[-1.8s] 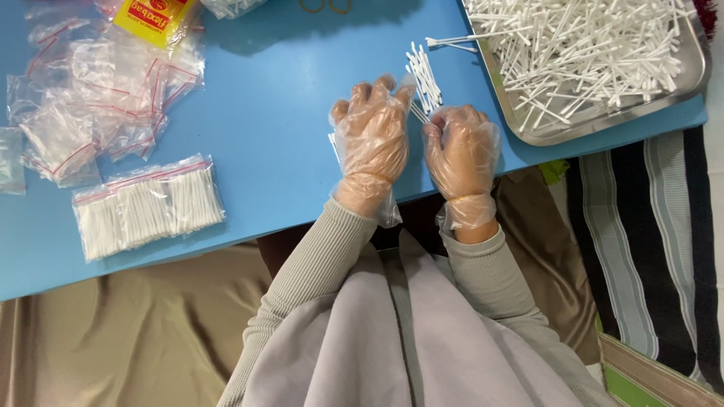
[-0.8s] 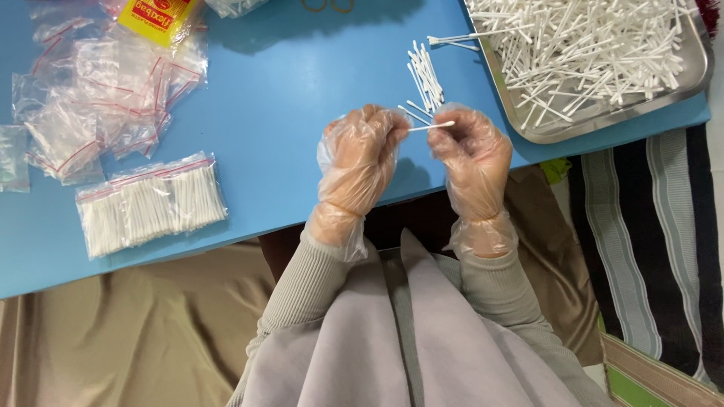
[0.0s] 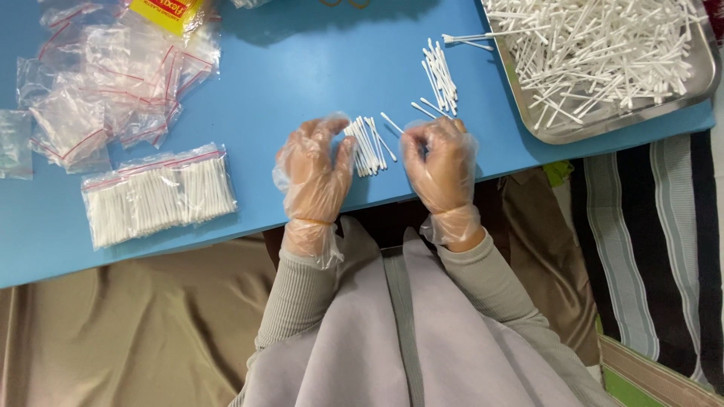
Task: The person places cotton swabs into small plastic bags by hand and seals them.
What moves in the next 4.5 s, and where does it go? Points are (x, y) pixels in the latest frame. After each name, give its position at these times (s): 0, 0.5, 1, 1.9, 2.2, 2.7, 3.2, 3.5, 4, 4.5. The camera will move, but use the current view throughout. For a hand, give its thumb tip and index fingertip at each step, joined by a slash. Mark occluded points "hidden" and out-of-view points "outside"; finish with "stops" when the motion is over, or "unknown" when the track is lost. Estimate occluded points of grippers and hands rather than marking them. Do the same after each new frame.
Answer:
white cotton swab: (397, 128) (385, 147) hidden hidden hidden hidden hidden hidden hidden hidden
white cotton swab: (429, 113) (429, 113) (442, 129) (439, 140) (405, 145) (392, 132) stops
white cotton swab: (438, 110) (438, 110) (438, 110) (438, 110) (438, 110) (438, 110) (435, 116) (434, 118) (441, 145) (393, 133)
left hand: (349, 132)/(348, 123) (356, 148)/(352, 134) (421, 122)/(418, 112) (417, 152)/(415, 159) (380, 159)/(373, 151) (390, 149)/(384, 142) (408, 135)/(408, 118) (406, 129)/(416, 98) (429, 161)/(433, 163) (362, 162)/(356, 143)
right hand: (406, 135)/(406, 137) (422, 138)/(420, 140) (456, 123)/(461, 128) (429, 142)/(435, 138) (402, 143)/(402, 134) (435, 123)/(433, 119) (452, 127)/(459, 133) (456, 126)/(454, 131) (429, 146)/(432, 144) (391, 137)/(392, 141)

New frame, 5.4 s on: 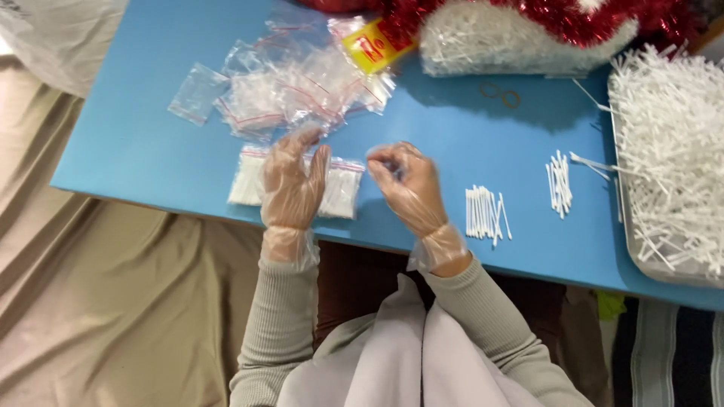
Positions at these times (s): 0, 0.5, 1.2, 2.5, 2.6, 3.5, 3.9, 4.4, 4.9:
small clear zip bag: hidden (316, 115) (334, 109) (456, 181) (466, 187) (478, 206) (482, 208) (495, 208) (480, 202)
left hand: (327, 146)/(323, 129) (309, 122)/(297, 106) (336, 126)/(338, 124) (469, 195)/(464, 188) (473, 198)/(467, 189) (481, 205)/(476, 216) (485, 210)/(482, 225) (488, 210)/(490, 218) (473, 207)/(475, 212)
right hand: (368, 163)/(366, 161) (321, 134)/(324, 118) (341, 116)/(343, 109) (477, 195)/(465, 200) (479, 195)/(471, 200) (490, 214)/(481, 218) (496, 215)/(488, 221) (523, 210)/(511, 211) (499, 219)/(481, 208)

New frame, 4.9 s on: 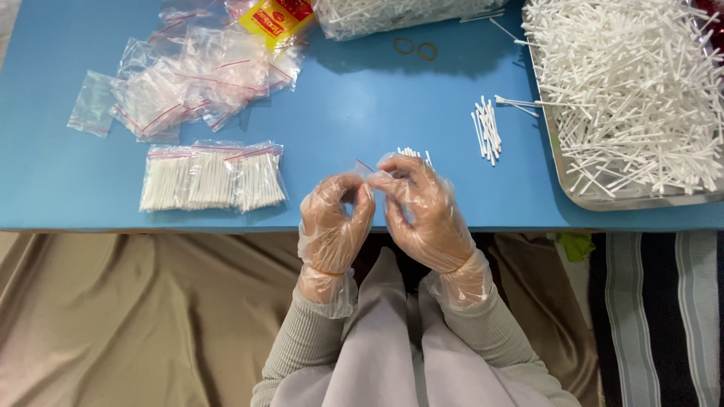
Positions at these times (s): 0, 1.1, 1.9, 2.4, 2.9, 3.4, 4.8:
small clear zip bag: (368, 177) (379, 186) (387, 189) (367, 188) (378, 195) (375, 194) (370, 189)
left hand: (363, 183)/(367, 189) (352, 190)/(362, 201) (350, 188)/(360, 224) (398, 185)/(380, 143) (410, 190)/(402, 173) (398, 216)/(387, 179) (404, 183)/(384, 169)
right hand: (390, 191)/(367, 183) (386, 202)/(377, 200) (414, 183)/(423, 203) (379, 203)/(388, 208) (380, 205)/(381, 202) (375, 216)/(370, 206) (456, 172)/(463, 177)

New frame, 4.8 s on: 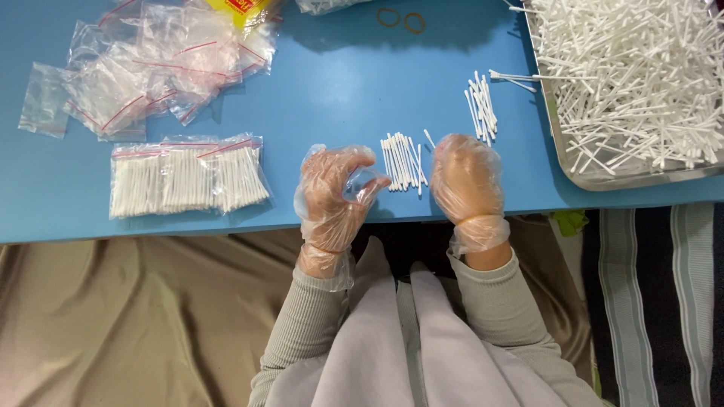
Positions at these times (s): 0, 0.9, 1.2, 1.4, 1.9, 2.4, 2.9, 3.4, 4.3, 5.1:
small clear zip bag: (358, 183) (389, 177) (347, 170) (344, 170) (353, 173) (385, 176) (361, 176) (359, 177) (351, 181) (359, 179)
white cotton swab: (420, 170) (420, 170) (420, 170) (416, 150) (432, 132) (421, 163) (370, 172) (367, 174) (359, 178) (366, 176)
white cotton swab: hidden hidden hidden hidden (423, 134) (423, 134) (423, 134) (438, 118) (359, 176) (365, 175)
white cotton swab: hidden hidden hidden hidden hidden hidden hidden hidden (415, 159) (439, 126)
left hand: (394, 175)/(372, 161) (419, 170)/(402, 153) (382, 158)/(355, 143) (380, 157)/(352, 144) (389, 164)/(361, 150) (421, 180)/(400, 150) (394, 166)/(369, 143) (395, 166)/(368, 146) (389, 169)/(363, 153) (394, 172)/(367, 155)
right hand: (448, 155)/(455, 160) (407, 177)/(403, 160) (432, 149)/(429, 152) (417, 150)/(422, 156) (435, 138)/(431, 136) (439, 159)/(444, 159) (432, 133)/(432, 128) (443, 123)/(436, 119) (424, 152)/(421, 148) (445, 138)/(439, 120)

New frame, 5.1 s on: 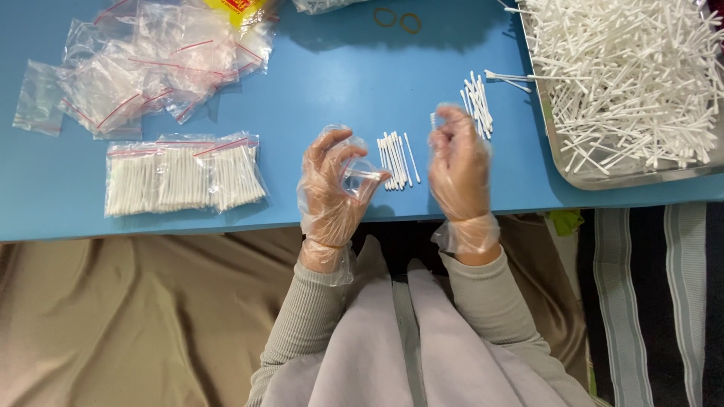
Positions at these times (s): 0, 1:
white cotton swab: (434, 124) (352, 179)
right hand: (441, 136)/(435, 118) (438, 143)/(435, 137)

